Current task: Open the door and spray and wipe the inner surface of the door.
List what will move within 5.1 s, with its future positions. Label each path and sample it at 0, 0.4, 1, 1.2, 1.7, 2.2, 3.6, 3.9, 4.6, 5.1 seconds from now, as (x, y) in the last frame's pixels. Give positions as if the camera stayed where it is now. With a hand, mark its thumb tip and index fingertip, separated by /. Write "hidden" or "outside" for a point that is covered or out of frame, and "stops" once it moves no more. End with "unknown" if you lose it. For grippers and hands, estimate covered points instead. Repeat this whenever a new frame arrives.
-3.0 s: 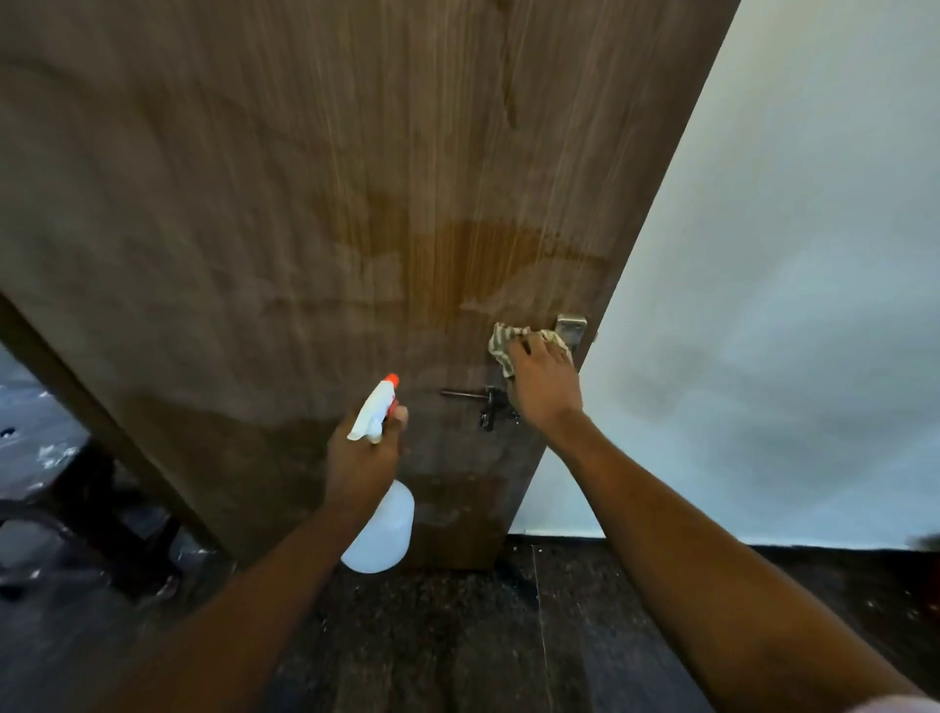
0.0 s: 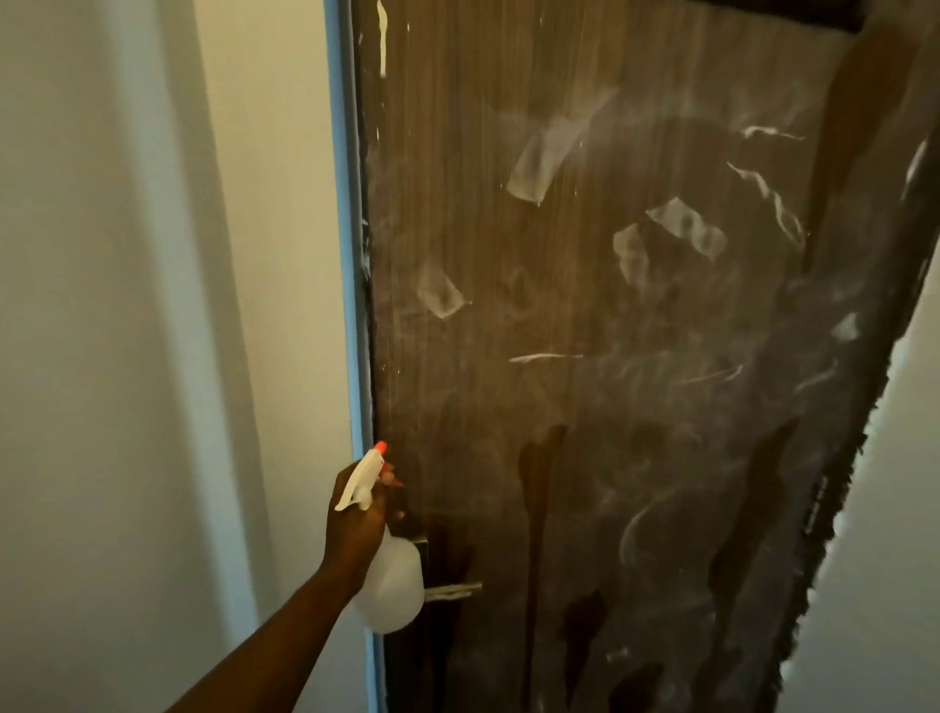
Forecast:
white spray bottle with orange nozzle: hidden hidden (415, 277) (416, 216) (377, 50) (350, 29) (346, 9) outside (409, 70) (410, 40)
checked cleaning cloth: hidden hidden (518, 165) (525, 111) outside outside hidden outside outside outside

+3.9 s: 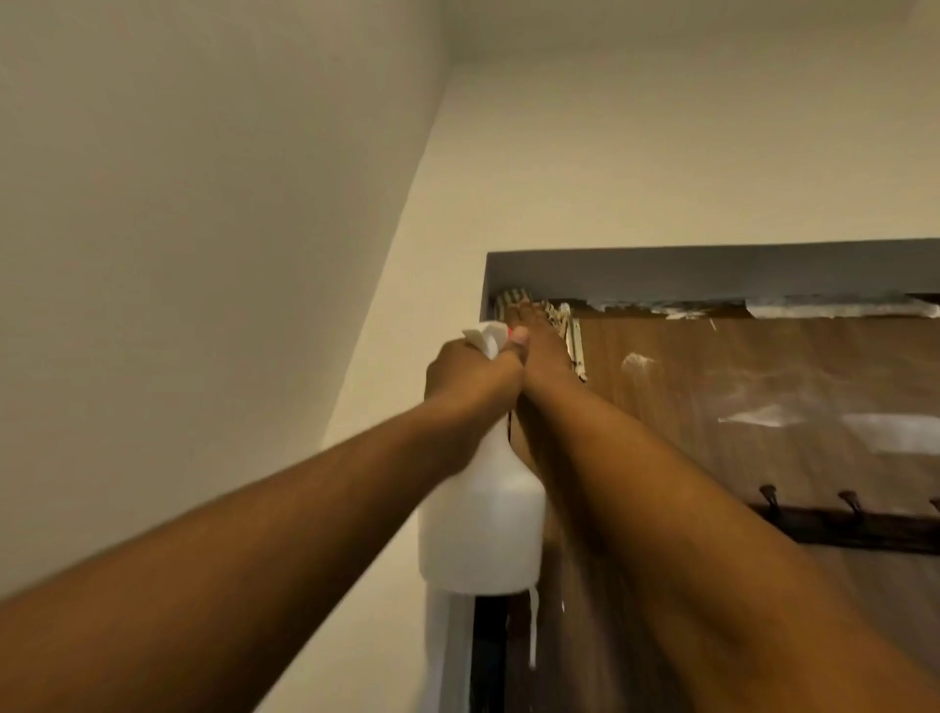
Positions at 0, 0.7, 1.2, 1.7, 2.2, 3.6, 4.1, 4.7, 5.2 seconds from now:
white spray bottle with orange nozzle: (483, 497) (577, 622) (576, 575) (561, 575) (616, 497) (925, 476) outside outside outside
checked cleaning cloth: (529, 310) (647, 413) (625, 351) (619, 317) (719, 311) (935, 355) outside outside outside
left hand: (529, 321)/(508, 364) (622, 425)/(595, 453) (627, 392)/(591, 407) (618, 399)/(579, 407) (696, 342)/(657, 365) outside outside outside outside
right hand: (516, 337)/(526, 311) (643, 444)/(635, 392) (605, 386)/(585, 338) (586, 347)/(580, 300) (698, 341)/(679, 295) (902, 393)/(879, 343) outside outside outside

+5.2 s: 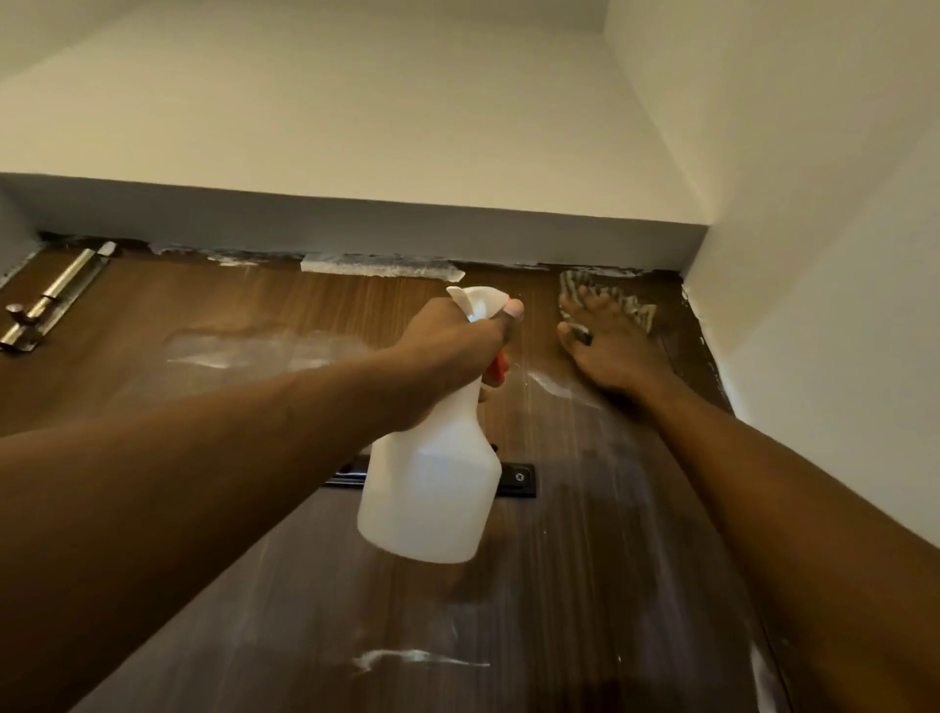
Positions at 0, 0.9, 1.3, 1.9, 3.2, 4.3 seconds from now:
white spray bottle with orange nozzle: (436, 456) (382, 545) (383, 547) (303, 539) (91, 565) outside
checked cleaning cloth: (602, 301) (631, 349) (641, 373) (574, 350) (405, 372) (260, 364)
left hand: (520, 299)/(496, 328) (466, 350)/(464, 384) (467, 352)/(460, 378) (395, 344)/(389, 368) (206, 350)/(215, 394) outside/(3, 381)
right hand: (559, 324)/(566, 292) (586, 371)/(601, 332) (599, 397)/(610, 357) (524, 375)/(540, 335) (404, 392)/(386, 359) (236, 376)/(236, 346)

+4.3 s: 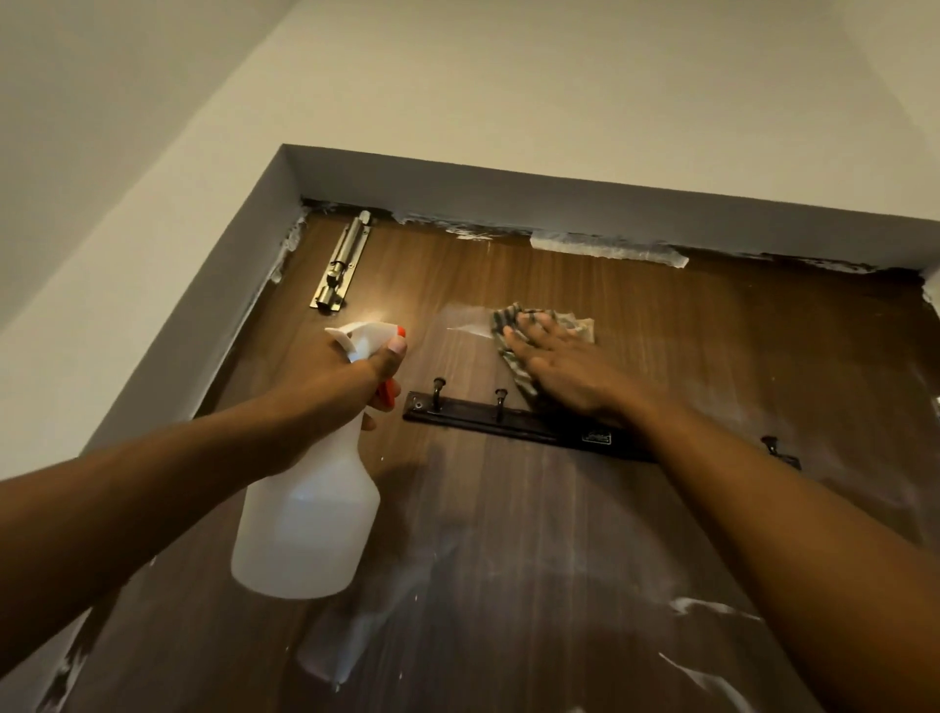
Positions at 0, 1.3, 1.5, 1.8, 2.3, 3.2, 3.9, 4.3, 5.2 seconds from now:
white spray bottle with orange nozzle: (316, 492) (76, 529) (79, 533) (139, 549) (237, 552) (317, 565) (387, 572) (438, 563) (469, 579)
checked cleaning cloth: (536, 338) (351, 327) (313, 355) (363, 325) (449, 354) (471, 344) (581, 378) (588, 378) (561, 376)
left hand: (403, 335)/(385, 343) (193, 346)/(205, 368) (205, 345)/(198, 369) (245, 367)/(246, 376) (325, 374)/(325, 391) (403, 379)/(391, 380) (460, 386)/(449, 396) (516, 382)/(499, 400) (547, 392)/(512, 390)
right hand: (523, 348)/(508, 319) (327, 342)/(329, 301) (301, 362)/(290, 349) (363, 338)/(354, 308) (471, 371)/(444, 363) (481, 368)/(484, 352) (626, 406)/(560, 393) (638, 395)/(564, 385) (610, 388)/(549, 392)

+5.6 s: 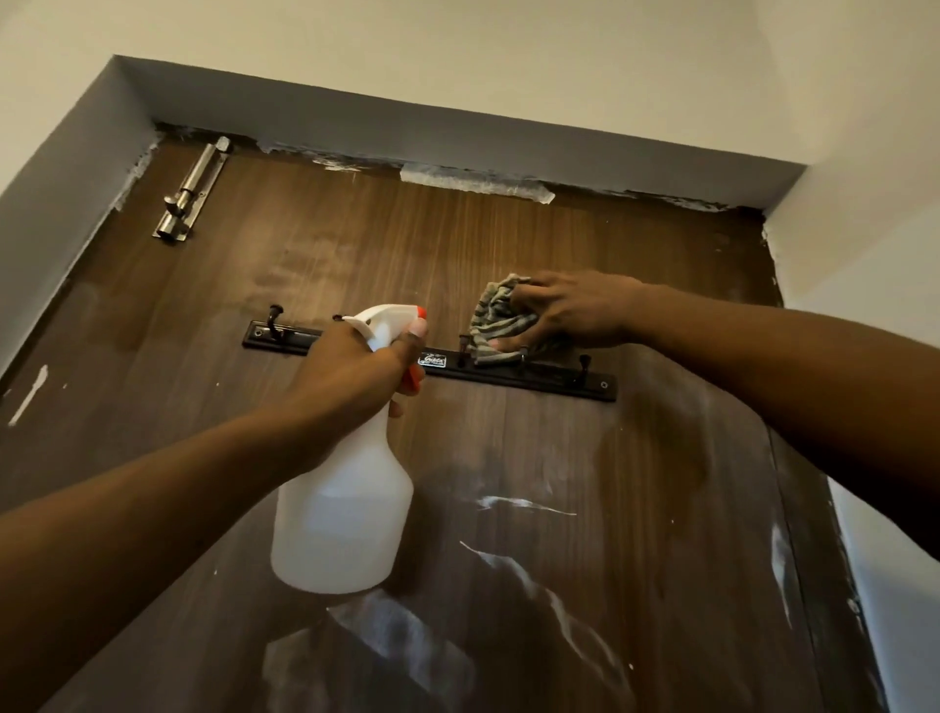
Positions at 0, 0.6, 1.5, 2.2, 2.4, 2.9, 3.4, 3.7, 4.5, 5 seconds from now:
white spray bottle with orange nozzle: (348, 481) (458, 520) (561, 564) (557, 630) (577, 655) (591, 674) outside outside outside outside
checked cleaning cloth: (504, 318) (610, 334) (706, 331) (662, 366) (734, 428) (737, 487) (740, 514) (688, 428) (556, 480) (496, 481)
left hand: (424, 312)/(418, 335) (533, 352)/(513, 365) (624, 396)/(609, 426) (629, 448)/(567, 441) (641, 465)/(589, 460) (647, 480)/(615, 490) (606, 574)/(551, 537) (542, 545)/(521, 528) (362, 514)/(360, 495) (277, 504)/(294, 492)
right hand: (558, 336)/(487, 338) (638, 369)/(582, 346) (707, 363)/(688, 329) (634, 407)/(630, 363) (712, 473)/(713, 423) (718, 536)/(713, 485) (732, 567)/(726, 508) (653, 456)/(668, 409) (541, 526)/(554, 462) (477, 524)/(494, 460)

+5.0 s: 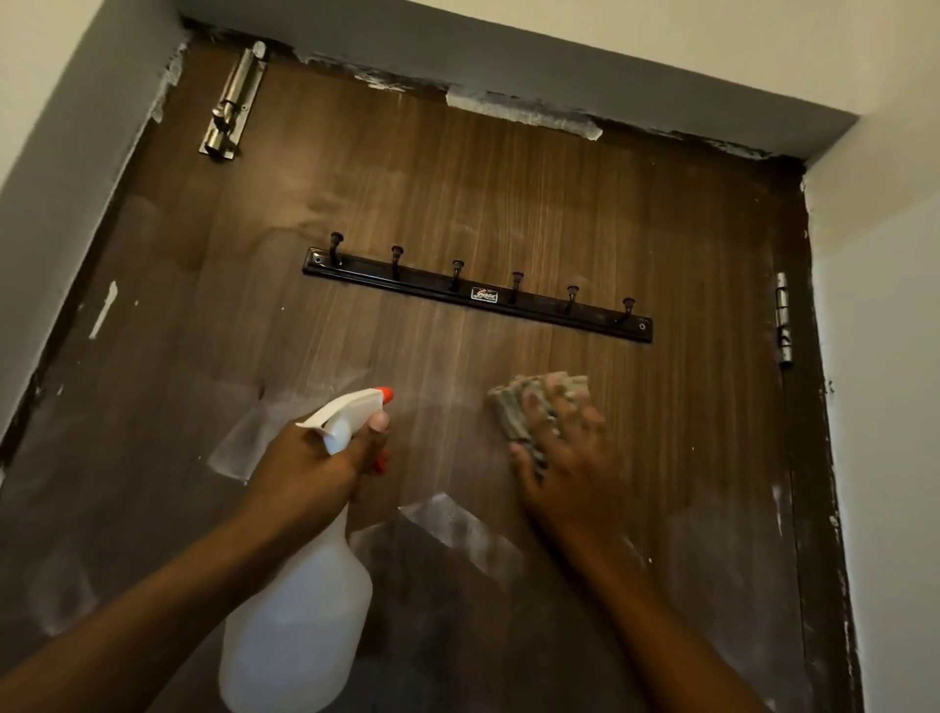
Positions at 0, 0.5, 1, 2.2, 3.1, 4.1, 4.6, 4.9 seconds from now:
white spray bottle with orange nozzle: (305, 585) (216, 576) (108, 576) outside outside outside outside outside
checked cleaning cloth: (539, 407) (446, 389) (375, 337) (281, 359) (161, 257) (154, 349) (275, 377) (321, 469)
left hand: (379, 413)/(377, 406) (300, 401)/(302, 389) (216, 381)/(220, 386) (51, 292)/(90, 312) outside/(4, 321) outside outside/(35, 423) (74, 450)/(112, 453)
right hand: (521, 443)/(537, 389) (422, 420)/(430, 369) (335, 346)/(355, 304) (248, 397)/(256, 340) (118, 275)/(126, 226) (96, 362)/(128, 323) (232, 395)/(254, 343) (290, 495)/(301, 439)

